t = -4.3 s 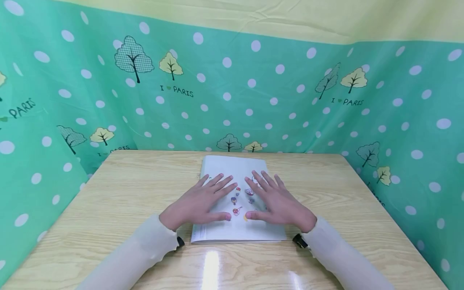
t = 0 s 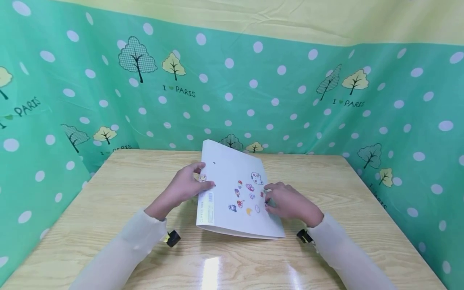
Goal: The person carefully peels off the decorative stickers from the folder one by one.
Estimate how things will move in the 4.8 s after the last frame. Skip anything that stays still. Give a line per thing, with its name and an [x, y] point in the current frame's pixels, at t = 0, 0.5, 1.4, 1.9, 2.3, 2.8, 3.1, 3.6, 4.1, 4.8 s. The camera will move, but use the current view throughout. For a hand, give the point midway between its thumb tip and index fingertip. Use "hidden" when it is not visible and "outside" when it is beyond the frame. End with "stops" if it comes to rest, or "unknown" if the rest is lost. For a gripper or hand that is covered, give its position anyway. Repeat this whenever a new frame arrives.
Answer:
right hand: [263, 209] [263, 209] [272, 207] [284, 199] [285, 200] [269, 195] [262, 194] [259, 196] stops

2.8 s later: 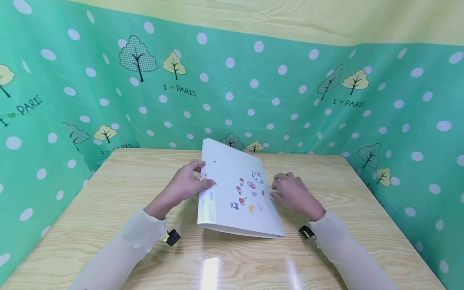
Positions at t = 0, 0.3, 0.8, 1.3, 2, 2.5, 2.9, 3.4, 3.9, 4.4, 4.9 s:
small orange sticker: [263, 193] [263, 193] [263, 193] [262, 193] [260, 194] hidden hidden hidden [276, 190] stops
right hand: [269, 195] [262, 194] [259, 196] [259, 197] [258, 197] [258, 196] [260, 191] [276, 191] [266, 183] [253, 179] [251, 180]

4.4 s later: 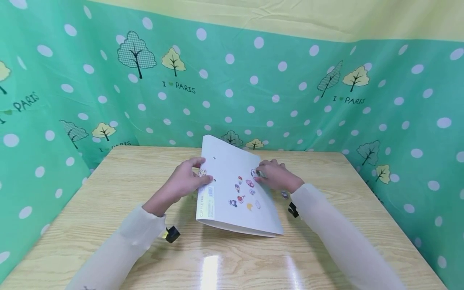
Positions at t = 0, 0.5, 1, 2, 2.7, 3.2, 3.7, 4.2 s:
large white cartoon sticker: [255, 174] [254, 174] [253, 175] [259, 170] [276, 181] stops
right hand: [253, 176] [251, 177] [250, 179] [259, 170] [278, 187] [266, 184] [251, 184] [246, 187]

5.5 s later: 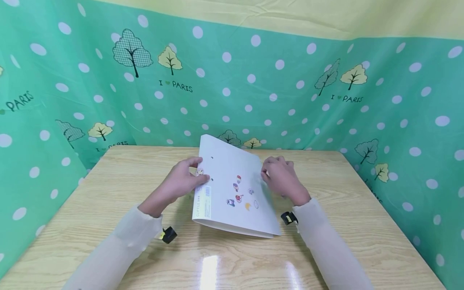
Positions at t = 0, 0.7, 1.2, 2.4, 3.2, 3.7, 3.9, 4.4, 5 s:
pink cartoon sticker: [264, 176] [279, 184] hidden hidden [282, 186] stops
right hand: [260, 176] [278, 188] [265, 186] [247, 196] [246, 197] [248, 192] [249, 191] [251, 190] [267, 183]

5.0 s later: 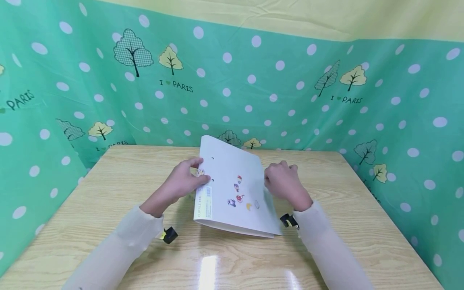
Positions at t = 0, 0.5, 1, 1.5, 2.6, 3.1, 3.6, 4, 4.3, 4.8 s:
right hand: [266, 183] [284, 186] [274, 187] [261, 200] [254, 209] [253, 209] [253, 210] [253, 207] [252, 208] [251, 211]

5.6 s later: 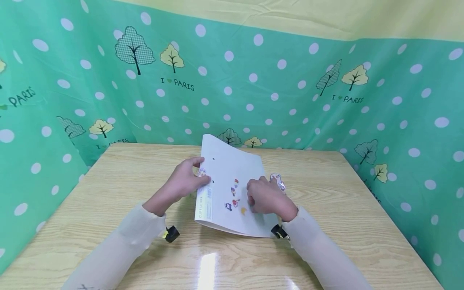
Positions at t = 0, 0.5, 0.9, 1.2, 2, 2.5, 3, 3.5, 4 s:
right hand: [251, 211] [257, 206] [272, 195] [281, 192] [264, 190] [248, 203] [246, 210] stops

